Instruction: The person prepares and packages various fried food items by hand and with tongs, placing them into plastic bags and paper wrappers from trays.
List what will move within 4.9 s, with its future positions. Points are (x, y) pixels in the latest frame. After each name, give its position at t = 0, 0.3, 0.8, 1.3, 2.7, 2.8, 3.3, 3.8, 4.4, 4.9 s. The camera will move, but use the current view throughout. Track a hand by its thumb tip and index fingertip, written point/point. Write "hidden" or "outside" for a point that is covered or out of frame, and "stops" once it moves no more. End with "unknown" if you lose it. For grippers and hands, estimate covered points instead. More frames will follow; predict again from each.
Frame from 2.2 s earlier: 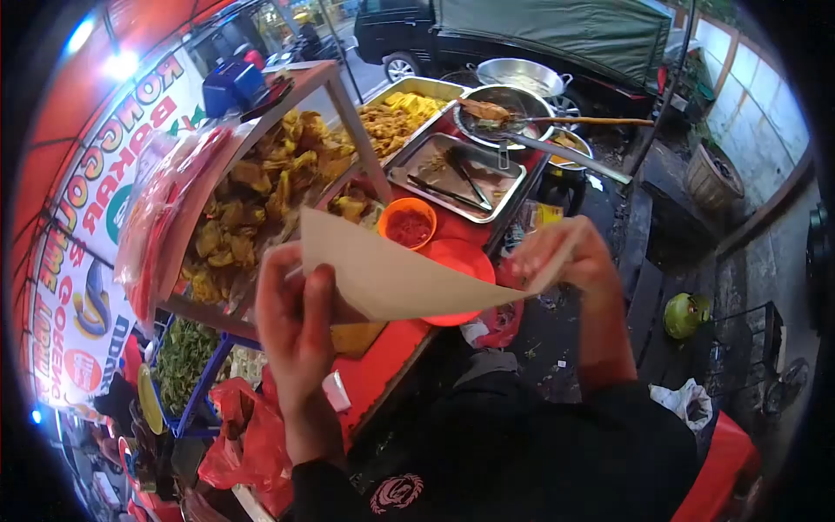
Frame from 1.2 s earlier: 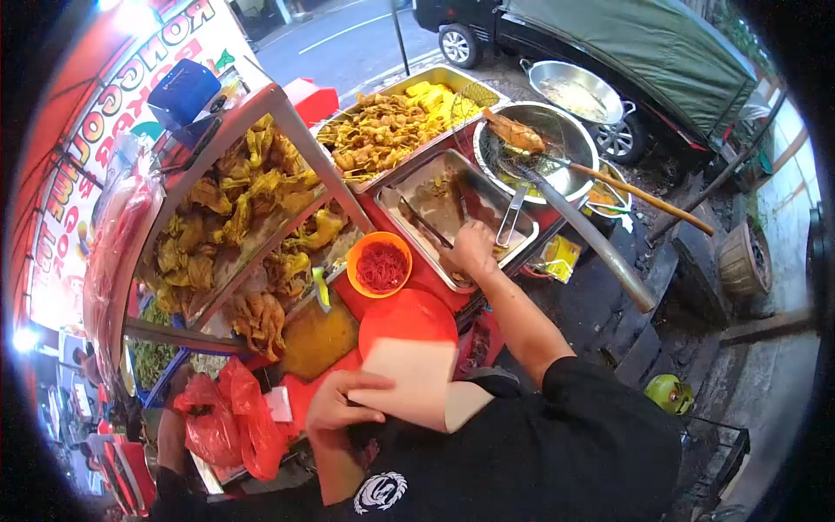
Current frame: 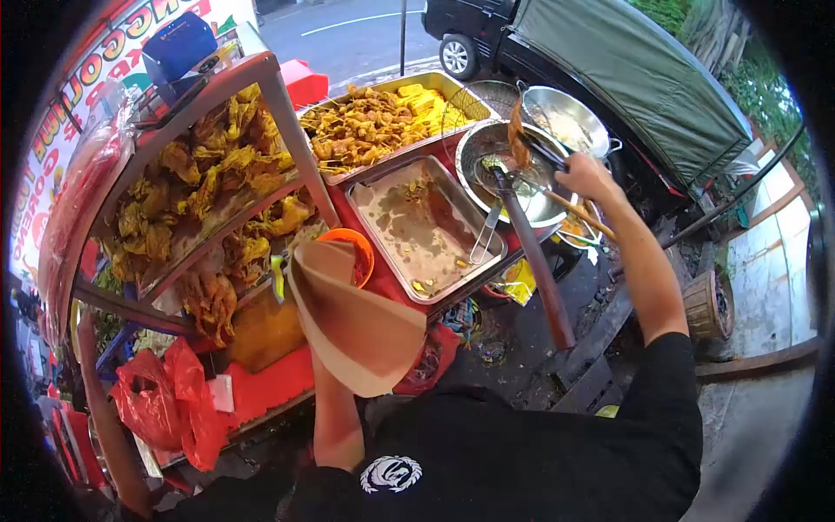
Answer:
brown paper wrapper: (355, 320) (385, 281) (375, 291) (309, 335) (201, 409) (200, 408) (240, 419) (211, 422) (169, 435) (182, 393)
black tongs: (545, 150) (566, 160) (388, 283) (430, 224) (407, 234) stops
piece of fried chicken: (518, 134) (511, 117) (323, 226) (242, 297) hidden hidden hidden hidden (173, 420) hidden
filled red plastic bag: (147, 398) (147, 398) (147, 398) (147, 398) (147, 398) (147, 398) (147, 398) (147, 398) (147, 398) (159, 386)
left hand: (306, 287)/(318, 272) (328, 248)/(341, 233) (298, 261)/(318, 239) (244, 350)/(250, 325) (203, 429)/(198, 403) (214, 406)/(209, 390) (226, 419)/(226, 407) (197, 418)/(195, 412) (91, 352)/(89, 350) (96, 309)/(93, 309)
right hand: (561, 175)/(571, 172) (594, 192)/(589, 204) (432, 333)/(436, 293) (427, 254)/(460, 239) (215, 428)/(194, 399) (223, 430)/(198, 401) (331, 257)/(332, 252) (280, 260)/(286, 268) (224, 433)/(220, 428) (184, 396)/(183, 378)

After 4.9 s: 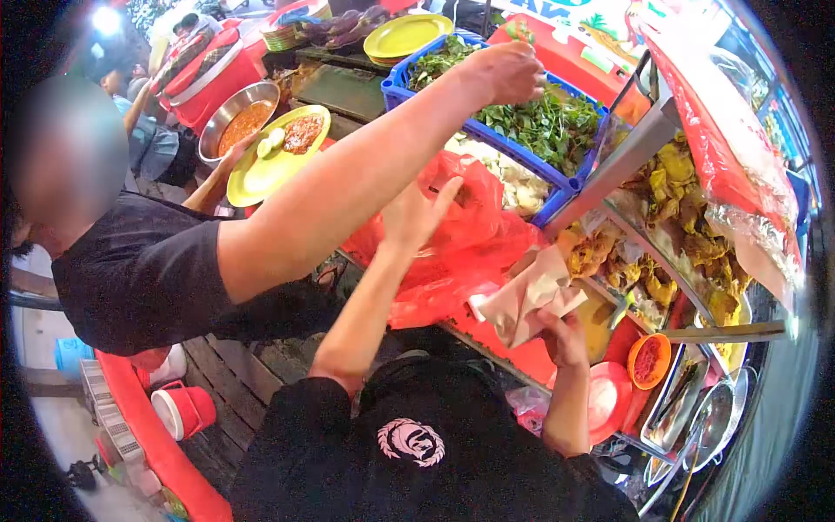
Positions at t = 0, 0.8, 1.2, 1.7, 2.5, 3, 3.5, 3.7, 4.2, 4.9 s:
brown paper wrapper: (528, 298) (392, 193) hidden hidden hidden hidden hidden hidden hidden hidden
filled red plastic bag: (450, 209) (410, 210) (424, 210) (420, 201) (452, 410) (344, 482) (216, 439) (195, 414) (147, 308) (123, 291)
left hand: (527, 93)/(524, 86) (370, 206)/(355, 167) (383, 192)/(358, 160) (369, 154)/(367, 143) outside (309, 498)/(297, 487) outside outside (306, 511)/(308, 508) (301, 496)/(302, 494)
right hand: (540, 313)/(543, 290) (421, 189)/(429, 178) (482, 176)/(496, 153) (463, 116)/(479, 116) (529, 339)/(418, 49) (306, 482)/(264, 452) (158, 431)/(143, 411) (133, 403)/(124, 389) (104, 295)/(102, 291) (92, 301)/(90, 300)

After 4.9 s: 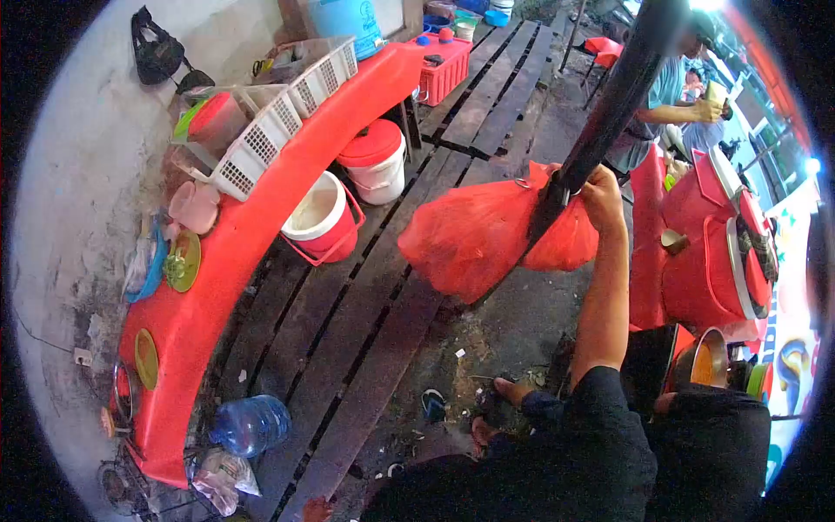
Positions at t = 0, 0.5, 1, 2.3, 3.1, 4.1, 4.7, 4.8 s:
filled red plastic bag: (564, 232) (576, 227) (584, 228) (507, 217) (503, 198) hidden hidden hidden
left hand: (314, 490)/(320, 495) (313, 492)/(318, 492) (311, 479)/(318, 482) (514, 209)/(501, 155) (421, 317)/(408, 282) outside unknown
right hand: (568, 177)/(564, 167) (572, 190)/(559, 170) (569, 192)/(553, 177) (520, 197)/(515, 174) (543, 169)/(537, 162) outside outside unknown

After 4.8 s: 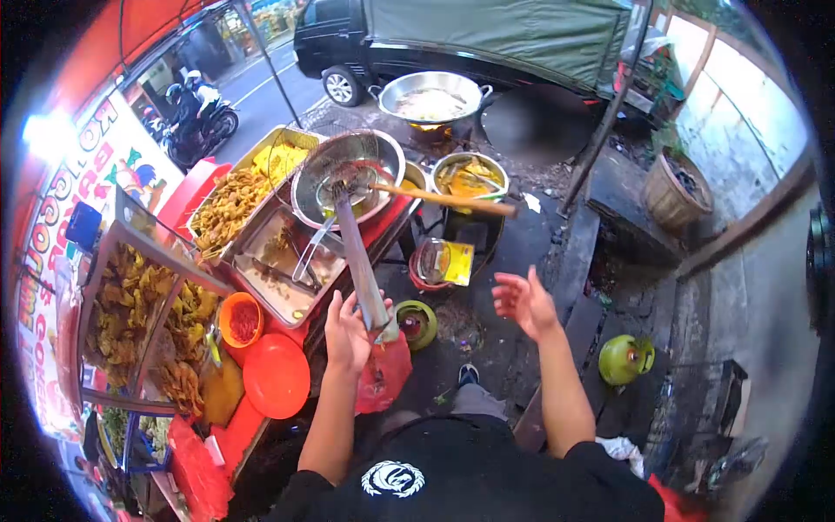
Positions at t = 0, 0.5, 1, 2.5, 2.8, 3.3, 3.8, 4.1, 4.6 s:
wooden-handled spatula: (431, 197) (434, 185) (447, 106) (463, 97) (470, 105) (474, 111) (484, 93) (483, 87) (480, 83)
long-handled wire strainer: (352, 241) (325, 231) (328, 214) (370, 226) stops
left hand: (344, 292)/(367, 288) (327, 301)/(326, 289) (348, 268)/(340, 269) (465, 330)/(467, 326) (483, 330)/(485, 327) (484, 309)/(486, 311) (482, 306)/(484, 309) (481, 303)/(484, 308) (467, 298)/(469, 302)
right hand: (532, 269)/(499, 282) (477, 194)/(460, 197) (489, 121)/(478, 121) (490, 81)/(487, 87) (491, 94)/(494, 97) (498, 102)/(501, 106) (510, 76)/(509, 82) (516, 83)/(513, 86) (496, 79)/(497, 81)

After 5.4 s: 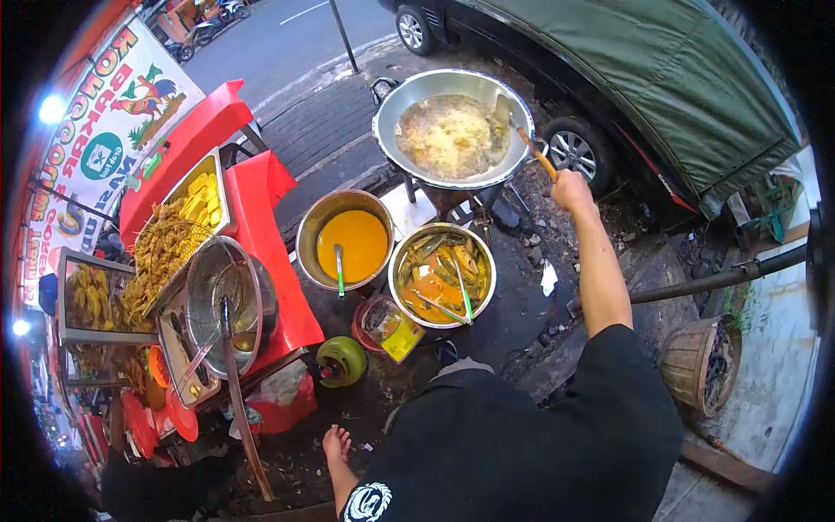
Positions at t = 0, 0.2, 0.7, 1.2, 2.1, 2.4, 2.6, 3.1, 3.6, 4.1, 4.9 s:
wooden-handled spatula: (535, 151) (542, 153) (524, 168) (473, 165) (503, 169) (530, 175) (502, 177) (437, 163) (498, 175) (530, 183) (458, 206)
left hand: (335, 427)/(338, 427) (341, 429)/(344, 429) (348, 432)/(352, 433) (350, 431)/(355, 431) (358, 447)/(363, 448) (346, 435)/(349, 435) (352, 439)/(355, 439) (367, 458)/(371, 457) (361, 447)/(365, 446) (273, 458)/(277, 447) (272, 465)/(259, 440)
right hand: (557, 185)/(556, 182) (570, 193)/(570, 192) (547, 204)/(549, 208) (492, 204)/(491, 210) (512, 214)/(511, 211) (539, 227)/(543, 221) (514, 218)/(515, 214) (444, 189)/(442, 195) (510, 217)/(506, 216) (543, 238)/(548, 229) (496, 281)/(489, 269)

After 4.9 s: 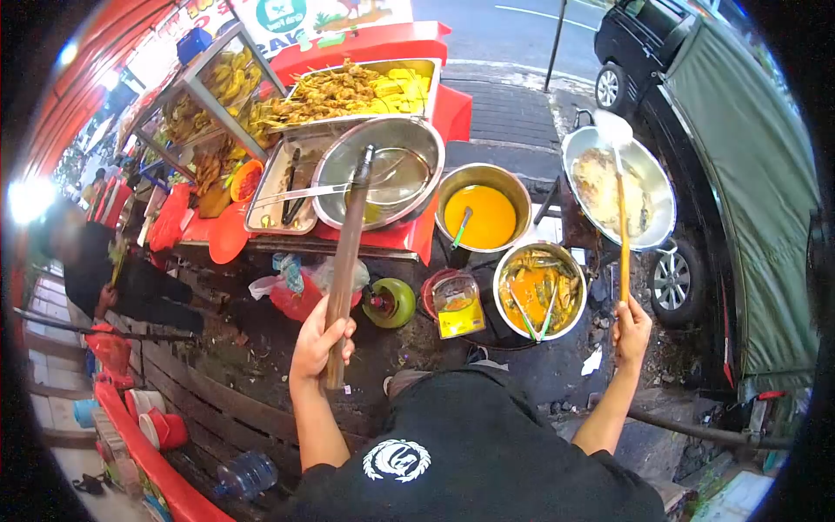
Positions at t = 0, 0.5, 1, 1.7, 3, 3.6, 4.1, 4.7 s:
wooden-handled spatula: (624, 235) (416, 253) (352, 260) stops
left hand: (347, 320)/(346, 292) (334, 321)/(338, 297) (299, 287)/(334, 279) (360, 415)/(359, 424) (330, 412)/(333, 417) (267, 410)/(274, 413) (186, 307)/(209, 318) (148, 253)/(161, 268)
right hand: (622, 302)/(620, 292) (451, 321)/(444, 322) (464, 334)/(454, 317) (589, 272)/(587, 269) (519, 365)/(522, 370) (360, 346)/(365, 349) (215, 298)/(223, 294) (163, 234)/(170, 225)

